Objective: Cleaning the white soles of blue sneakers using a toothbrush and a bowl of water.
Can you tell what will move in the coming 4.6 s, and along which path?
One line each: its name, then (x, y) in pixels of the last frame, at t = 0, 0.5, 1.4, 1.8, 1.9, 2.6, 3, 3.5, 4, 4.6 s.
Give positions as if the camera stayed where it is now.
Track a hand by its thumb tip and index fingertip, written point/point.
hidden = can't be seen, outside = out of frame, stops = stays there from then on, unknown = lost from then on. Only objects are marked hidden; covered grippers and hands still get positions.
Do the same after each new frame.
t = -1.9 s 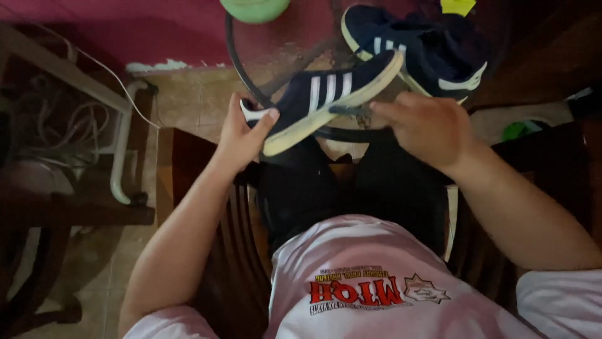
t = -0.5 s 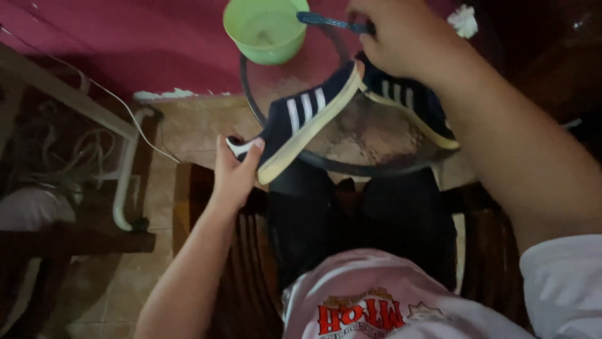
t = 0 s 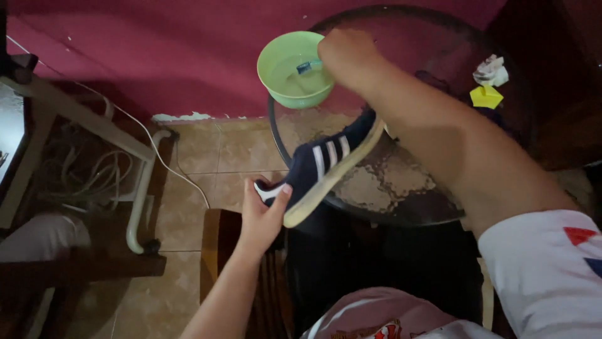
navy sneaker with white stripes: (326, 165) (326, 166) (320, 178) (321, 180) (320, 180) (327, 172) (330, 166) (335, 172) (334, 171) (329, 168)
blue toothbrush: (314, 65) (311, 65) (341, 64) (345, 71) (348, 78) (342, 218) (342, 215) (356, 199) (368, 182) (368, 181)
left hand: (286, 187)/(270, 187) (289, 186)/(272, 183) (288, 197)/(271, 198) (287, 196)/(270, 201) (286, 197)/(270, 198) (296, 194)/(275, 198) (302, 193)/(264, 186) (300, 192)/(277, 196) (299, 191)/(280, 197) (290, 187)/(272, 197)
right hand: (338, 62)/(334, 55) (330, 56)/(327, 60) (371, 71)/(369, 74) (371, 73)/(370, 76) (373, 77)/(372, 78) (364, 233)/(356, 223) (366, 240)/(358, 232) (378, 236)/(374, 219) (393, 206)/(376, 192) (391, 207)/(377, 192)

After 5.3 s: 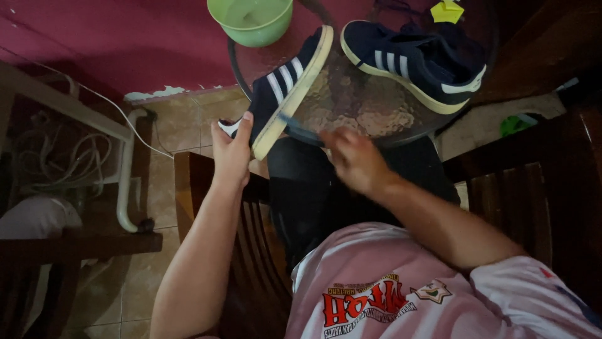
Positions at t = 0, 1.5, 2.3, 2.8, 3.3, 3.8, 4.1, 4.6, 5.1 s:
blue toothbrush: (306, 129) (302, 133) (342, 70) (324, 106) (326, 97) (318, 118) (326, 102) (298, 160) (296, 161)
left hand: (244, 111)/(232, 125) (245, 111)/(231, 125) (245, 111)/(233, 123) (247, 112)/(231, 123) (247, 112)/(231, 124) (248, 113)/(232, 126) (250, 114)/(234, 128) (265, 117)/(231, 122) (266, 120)/(247, 130)
right hand: (327, 151)/(322, 144) (332, 163)/(320, 138) (367, 96)/(353, 81) (357, 123)/(338, 107) (357, 122)/(341, 104) (347, 138)/(329, 122) (353, 127)/(338, 111) (330, 177)/(318, 162) (326, 171)/(310, 161)

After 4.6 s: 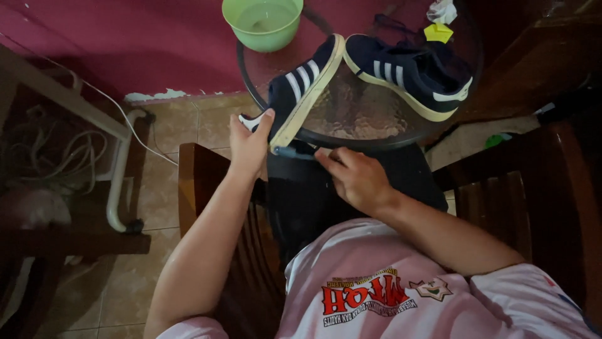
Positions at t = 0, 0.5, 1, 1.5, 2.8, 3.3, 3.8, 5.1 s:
navy sneaker with white stripes: (300, 90) (302, 91) (299, 93) (294, 92) (291, 99) (293, 97) (294, 97) (297, 93)
blue toothbrush: (301, 155) (299, 156) (319, 121) (355, 81) (371, 70) (373, 77) (342, 107) (295, 142)
left hand: (274, 111)/(239, 117) (274, 114)/(255, 124) (261, 111)/(244, 119) (252, 108)/(235, 113) (249, 109)/(232, 105) (250, 110)/(233, 106) (251, 109)/(235, 110) (258, 108)/(242, 115)
right hand: (330, 173)/(320, 158) (327, 167)/(313, 157) (350, 140)/(338, 126) (380, 104)/(367, 93) (386, 90)/(379, 79) (382, 98)/(374, 91) (366, 134)/(353, 117) (330, 160)/(312, 144)

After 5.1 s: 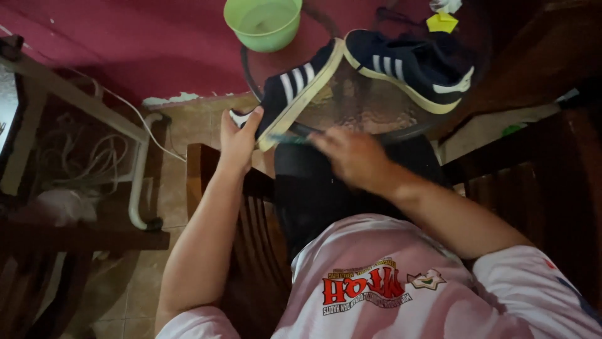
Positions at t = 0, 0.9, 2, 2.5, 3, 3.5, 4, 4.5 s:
blue toothbrush: (295, 139) (312, 115) (309, 120) (334, 92) (343, 80) (373, 56) (366, 60) (365, 60)
right hand: (331, 155)/(312, 140) (343, 137)/(331, 126) (339, 131)/(325, 119) (360, 110)/(350, 96) (369, 101)/(355, 87) (385, 76)/(377, 61) (383, 84)/(374, 69) (385, 85)/(375, 69)

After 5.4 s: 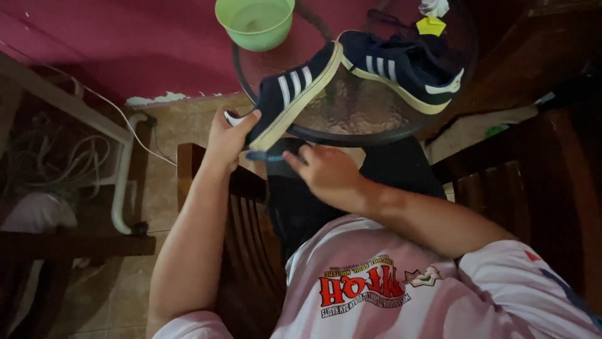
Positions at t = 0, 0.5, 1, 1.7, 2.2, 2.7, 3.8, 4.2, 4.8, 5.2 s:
navy sneaker with white stripes: (292, 94) (291, 91) (287, 90) (296, 107) (295, 110) (280, 102) (294, 105) (294, 108) (291, 111) (290, 112)
blue toothbrush: (273, 157) (287, 149) (358, 55) (401, 89) (371, 131) (369, 124) (324, 168) (336, 148) (343, 131) (335, 142)
left hand: (258, 110)/(239, 120) (258, 110)/(239, 119) (253, 111)/(236, 115) (259, 137)/(238, 115) (249, 150)/(241, 125) (240, 122)/(235, 123) (300, 126)/(280, 119) (302, 126)/(282, 128) (285, 119)/(268, 128) (287, 125)/(274, 126)
right hand: (304, 163)/(287, 155) (318, 161)/(300, 147) (381, 81)/(369, 58) (409, 111)/(408, 95) (382, 145)/(377, 134) (385, 149)/(381, 134) (358, 184)/(340, 172) (369, 166)/(351, 151) (373, 147)/(356, 131) (366, 160)/(352, 150)

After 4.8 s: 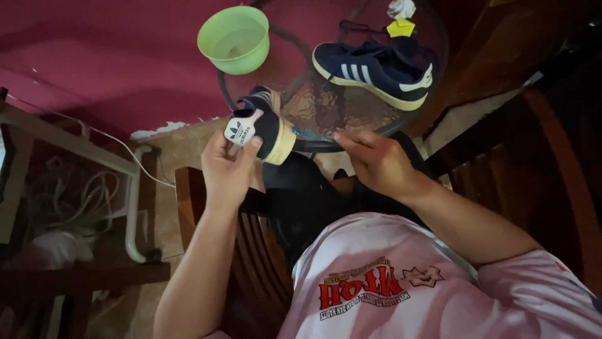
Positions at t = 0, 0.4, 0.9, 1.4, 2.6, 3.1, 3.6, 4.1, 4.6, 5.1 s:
navy sneaker with white stripes: (263, 124) (263, 125) (267, 122) (273, 125) (284, 123) (277, 115) (272, 116) (269, 120) stops
blue toothbrush: (318, 137) (312, 148) (321, 142) (314, 134) (334, 137) (339, 135) (350, 121) (346, 85) (343, 81) (341, 81)
left hand: (259, 133)/(244, 143) (262, 137)/(251, 140) (252, 144)/(242, 144) (250, 156)/(238, 147) (270, 167)/(263, 152) (249, 162)/(240, 145) (235, 147)/(222, 138) (218, 142)/(215, 141) stops
right hand: (349, 148)/(330, 135) (344, 160)/(329, 153) (345, 157)/(333, 144) (337, 160)/(328, 141) (352, 156)/(341, 143) (350, 154)/(347, 139) (363, 140)/(358, 126) (368, 111)/(353, 89) (361, 101)/(347, 86) (358, 106)/(345, 88)

